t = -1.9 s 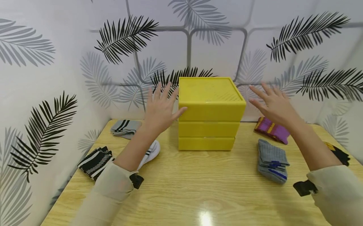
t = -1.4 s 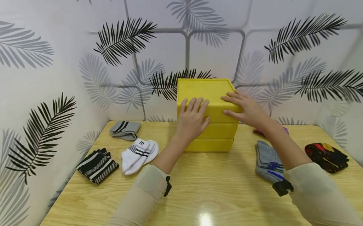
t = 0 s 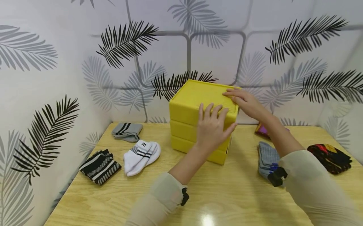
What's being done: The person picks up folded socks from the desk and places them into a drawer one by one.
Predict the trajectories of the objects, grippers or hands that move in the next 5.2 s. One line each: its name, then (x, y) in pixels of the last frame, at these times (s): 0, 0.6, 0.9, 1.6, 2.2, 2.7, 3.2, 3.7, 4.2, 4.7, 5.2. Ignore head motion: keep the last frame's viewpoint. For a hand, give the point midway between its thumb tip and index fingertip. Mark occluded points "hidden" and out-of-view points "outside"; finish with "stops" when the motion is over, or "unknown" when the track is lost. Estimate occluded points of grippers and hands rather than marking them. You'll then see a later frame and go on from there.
yellow drawer with white handle: hidden (232, 118) (229, 122) (217, 125) (213, 123) (208, 120) (208, 119) (208, 120) (208, 120) (208, 120) (211, 128)
yellow drawer with white handle: hidden (229, 139) (226, 140) (213, 142) (211, 141) (205, 137) (204, 138) (197, 139) stops
left hand: (227, 117) (220, 120) (210, 121) (199, 115) (201, 118) (197, 115) (193, 94) (189, 93) unknown
right hand: (224, 98) (229, 102) (229, 107) (225, 115) (222, 118) (218, 115) (218, 115) (214, 118) (207, 119) (205, 119) (207, 127)

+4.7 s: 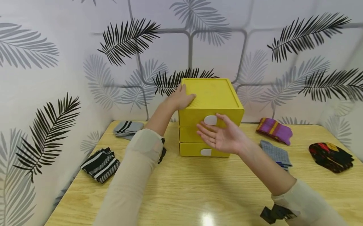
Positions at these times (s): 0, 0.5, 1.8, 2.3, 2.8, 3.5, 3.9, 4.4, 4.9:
yellow drawer with white handle: (210, 119) (213, 126) (217, 137) (216, 140) (217, 143) stops
gray socks with blue stripes: (276, 156) (276, 156) (276, 156) (276, 156) (276, 156) (276, 156) (276, 156) (276, 156) (271, 164)
right hand: (207, 118) (210, 126) (214, 150) (214, 155) (215, 161) (235, 172) (268, 149) (270, 154) (266, 155)

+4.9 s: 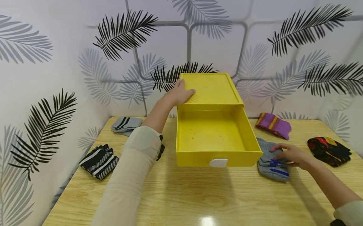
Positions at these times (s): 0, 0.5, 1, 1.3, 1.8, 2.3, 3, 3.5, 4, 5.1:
gray socks with blue stripes: (273, 161) (272, 160) (273, 155) (276, 147) (288, 130) (285, 108) (240, 122) (235, 130) (227, 130) (225, 131)
right hand: (265, 151) (266, 148) (269, 144) (274, 136) (285, 119) (287, 100) (244, 111) (238, 119) (226, 124) (259, 105)

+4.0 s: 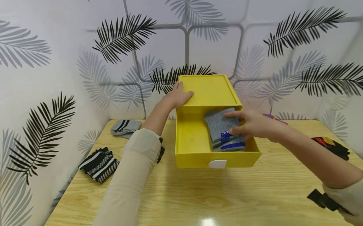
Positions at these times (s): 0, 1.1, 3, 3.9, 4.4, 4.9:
black argyle socks: (332, 147) (332, 147) (321, 154) (314, 156) (307, 147) (296, 138)
right hand: (223, 123) (255, 104) (308, 151) (308, 149) (303, 141) (293, 131)

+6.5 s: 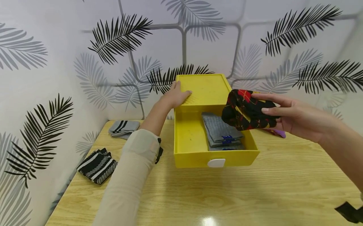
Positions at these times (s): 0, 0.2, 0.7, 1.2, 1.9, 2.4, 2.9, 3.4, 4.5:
yellow drawer with white handle: (213, 141) (213, 141) (213, 141) (213, 141) (213, 141) (213, 141) (213, 141) (214, 142) (210, 128)
black argyle socks: (249, 110) (236, 111) (206, 123) (195, 132) (195, 135) stops
right hand: (253, 103) (241, 104) (211, 114) (198, 124) (204, 127) (222, 144) (208, 167) (207, 158) (204, 135)

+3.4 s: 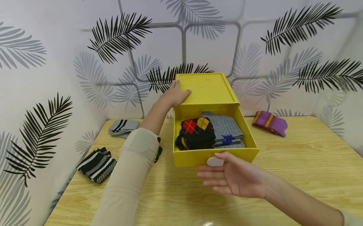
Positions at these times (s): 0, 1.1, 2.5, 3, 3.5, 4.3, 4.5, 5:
yellow drawer with white handle: (213, 141) (210, 127) (206, 114) stops
yellow drawer with white handle: hidden hidden (204, 130) (204, 131) (206, 136) (208, 142) (208, 144) (209, 146)
right hand: (207, 157) (203, 134) (200, 128) (200, 131) (201, 137) (205, 149) (205, 151) (206, 157)

